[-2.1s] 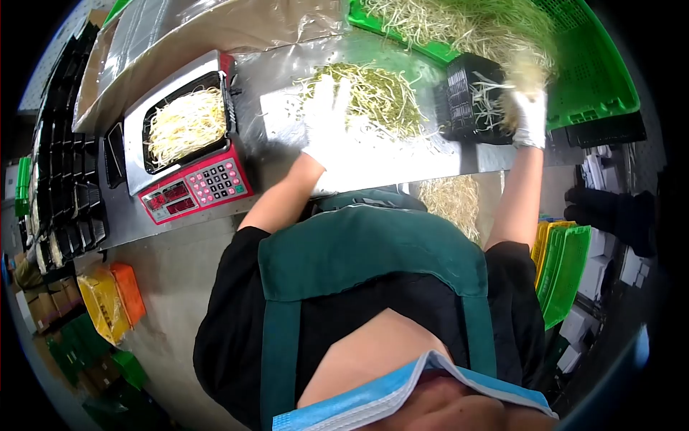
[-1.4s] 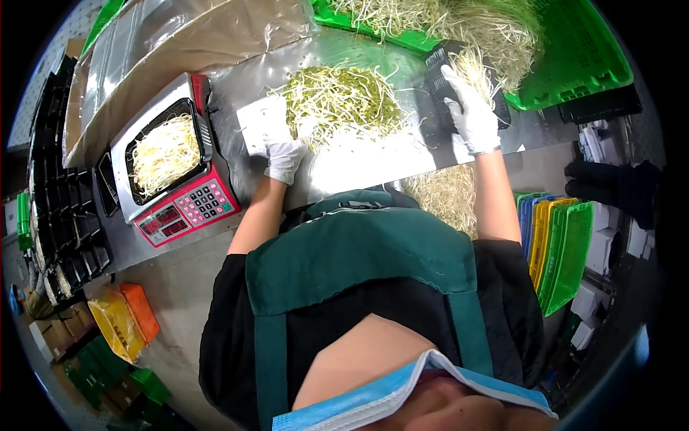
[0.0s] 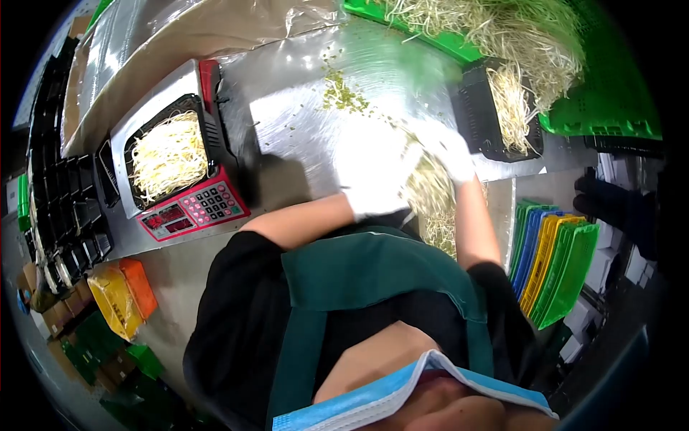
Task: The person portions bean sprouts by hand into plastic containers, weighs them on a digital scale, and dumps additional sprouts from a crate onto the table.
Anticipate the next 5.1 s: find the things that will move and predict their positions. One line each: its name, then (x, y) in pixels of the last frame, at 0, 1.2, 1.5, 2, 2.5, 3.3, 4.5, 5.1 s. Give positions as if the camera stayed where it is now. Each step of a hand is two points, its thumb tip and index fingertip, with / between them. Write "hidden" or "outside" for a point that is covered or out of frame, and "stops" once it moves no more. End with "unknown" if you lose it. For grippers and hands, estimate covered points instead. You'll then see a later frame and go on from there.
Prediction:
black tray partly filled with sprouts: (498, 110) (498, 110) (498, 110) (498, 110) (498, 110) (522, 144) (531, 158) (531, 158)
green perforated crate: (544, 62) (544, 62) (544, 62) (544, 62) (544, 62) (544, 62) outside (563, 17)
white plastic waste bin: (458, 219) (458, 219) (458, 219) (466, 228) stops
large heap of bean sprouts: (501, 38) (501, 38) (501, 38) (501, 38) (501, 38) (501, 38) outside (571, 72)
handful of bean sprouts: (510, 106) (510, 106) (510, 106) (510, 106) (510, 106) (529, 141) (537, 154) (537, 154)
left hand: (414, 197)/(414, 148) (287, 132)/(245, 116) (344, 102)/(312, 63) (481, 179)/(484, 165) (477, 204)/(485, 206) (322, 145)/(310, 119) unknown
right hand: (421, 140)/(415, 128) (331, 86)/(324, 60) (322, 77)/(318, 59) (491, 250)/(496, 241) (416, 219)/(417, 216) (497, 168)/(511, 170) unknown

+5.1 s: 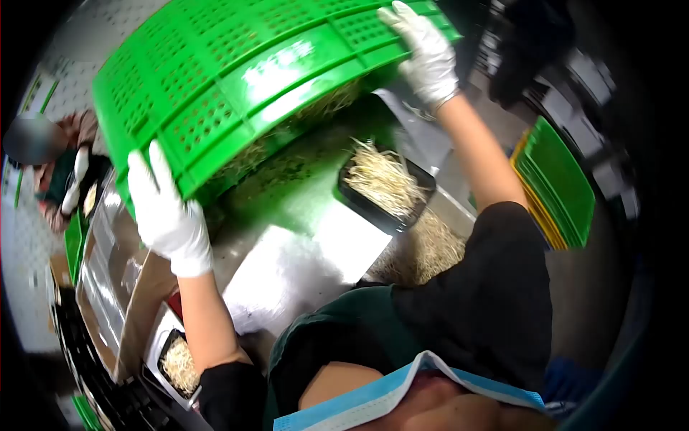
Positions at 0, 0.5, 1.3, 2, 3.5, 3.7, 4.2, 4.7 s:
black tray partly filled with sprouts: (385, 187) (396, 191) (410, 188) (402, 183) (414, 196) (397, 178) stops
green perforated crate: (269, 86) (284, 129) (259, 67) (227, 109) (199, 158) stops
large heap of bean sprouts: (312, 116) (316, 142) (321, 181) (293, 186) (302, 159) (291, 161) (289, 179) (289, 179)
handful of bean sprouts: (384, 180) (397, 185) (410, 181) (405, 178) (413, 194) (397, 178) stops
left hand: (166, 190)/(156, 139) (238, 257)/(213, 239) (152, 190)/(143, 143) (190, 114)/(147, 89) (343, 157)/(343, 100) (341, 169)/(347, 114) (293, 286)/(261, 266) (287, 300)/(252, 284)
right hand: (400, 37)/(389, 15) (388, 225)/(399, 217) (402, 225)/(410, 220) (398, 223)/(403, 207) (445, 212)/(434, 209) (427, 169)/(420, 163) (374, 249)/(390, 222) (335, 260)/(333, 222)

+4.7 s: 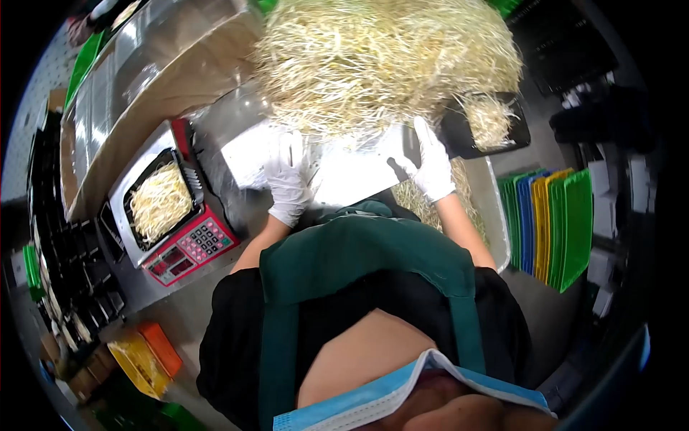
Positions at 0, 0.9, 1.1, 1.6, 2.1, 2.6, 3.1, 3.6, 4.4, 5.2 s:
large heap of bean sprouts: (382, 59) (377, 51) (382, 47) (380, 58) (381, 62) (361, 74) (356, 83) (348, 79) (358, 81) (354, 75)
left hand: (320, 173)/(298, 136) (290, 141)/(245, 110) (345, 100)/(323, 47) (343, 127)/(303, 67) (289, 150)/(278, 111) (265, 189)/(263, 173) (302, 203)/(297, 179) (276, 192)/(267, 181) (295, 179)/(262, 139) (339, 183)/(344, 154)
right hand: (397, 156)/(418, 120) (323, 119)/(318, 67) (329, 102)/(335, 59) (346, 97)/(360, 59) (309, 162)/(310, 107) (365, 144)/(367, 103) (327, 180)/(311, 159) (323, 148)/(307, 111) (315, 146)/(297, 100) (295, 107)/(288, 73)

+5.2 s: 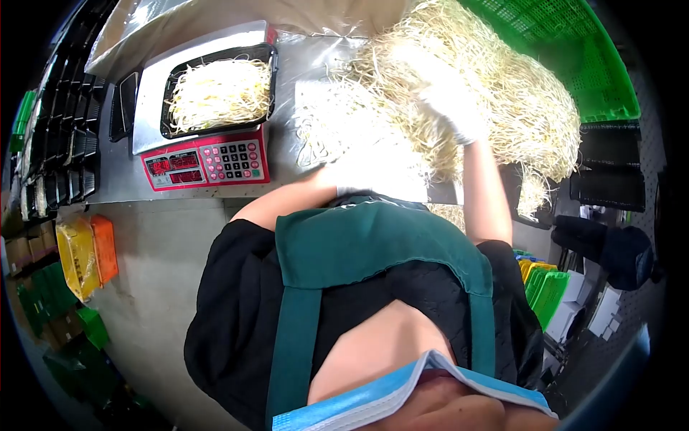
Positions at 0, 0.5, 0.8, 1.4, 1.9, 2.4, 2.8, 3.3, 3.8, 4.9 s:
large heap of bean sprouts: (452, 95) (449, 96) (447, 93) (440, 102) (440, 94) (442, 105) (448, 99) (443, 112) (449, 107) (442, 108)
left hand: (398, 176)/(416, 154) (335, 160)/(325, 123) (341, 110)/(335, 77) (356, 136)/(358, 98) (340, 111)/(346, 96) (310, 168)/(313, 146) (303, 117)/(302, 107) (372, 153)/(368, 115) (359, 131)/(363, 102) (348, 157)/(320, 113)
right hand: (424, 94)/(422, 60) (403, 154)/(411, 136) (399, 117)/(402, 97) (369, 162)/(373, 115) (437, 117)/(431, 102) (428, 126)/(421, 100) (375, 131)/(378, 103) (364, 170)/(368, 120) (381, 137)/(383, 110) (361, 142)/(369, 107)

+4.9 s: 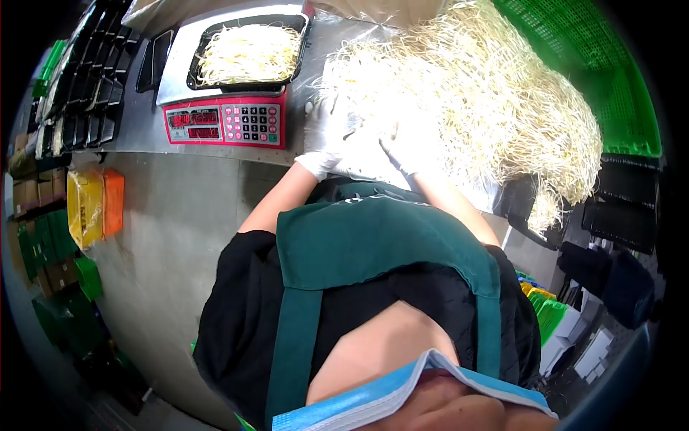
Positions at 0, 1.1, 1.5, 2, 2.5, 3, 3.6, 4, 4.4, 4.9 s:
black tray full of sprouts: (248, 53) (242, 52) (252, 53) (253, 54) (248, 53) (234, 55) (238, 52) (236, 54) (223, 53) (227, 54)
large heap of bean sprouts: (465, 102) (448, 70) stops
left hand: (366, 137)/(344, 90) (245, 59)/(235, 8) (251, 66)/(257, 24) (252, 68)/(258, 23) (240, 72)/(258, 31) (151, 56)/(150, 35) (242, 65)/(242, 20) (244, 70)/(240, 25) (215, 77)/(205, 48) (251, 69)/(257, 40)
right hand: (381, 124)/(394, 91) (268, 50)/(240, 12) (325, 33)/(298, 3) (305, 144)/(305, 117) (394, 163)/(445, 155) (280, 83)/(320, 16) (267, 69)/(270, 17) (348, 51)/(351, 39) (360, 73)/(380, 36) (222, 53)/(242, 42)

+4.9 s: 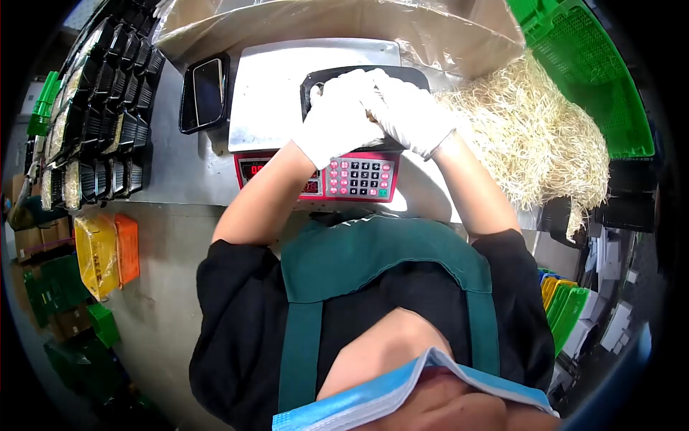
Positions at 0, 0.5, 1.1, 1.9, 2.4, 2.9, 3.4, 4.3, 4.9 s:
black tray full of sprouts: (365, 108) (364, 105) (364, 102) (365, 112) (365, 109) (335, 99) (334, 94) (99, 170) (53, 186)
clear plastic lid: hidden hidden hidden (367, 108) (364, 106) (335, 97) (333, 91) (96, 172) (50, 188)
left hand: (389, 128)/(389, 95) (388, 138)/(371, 76) (386, 133)/(375, 68) (324, 82)/(313, 64) (313, 80)/(305, 63) (300, 72)/(296, 63) (289, 118)/(303, 116) (106, 187)/(107, 184) (66, 196)/(67, 200)
right hand: (361, 106)/(370, 94) (383, 96)/(386, 57) outside (416, 70)/(412, 63) (407, 72)/(406, 75) (361, 74)/(369, 45) (356, 67)/(373, 47) (400, 144)/(389, 140) (471, 154)/(458, 150)

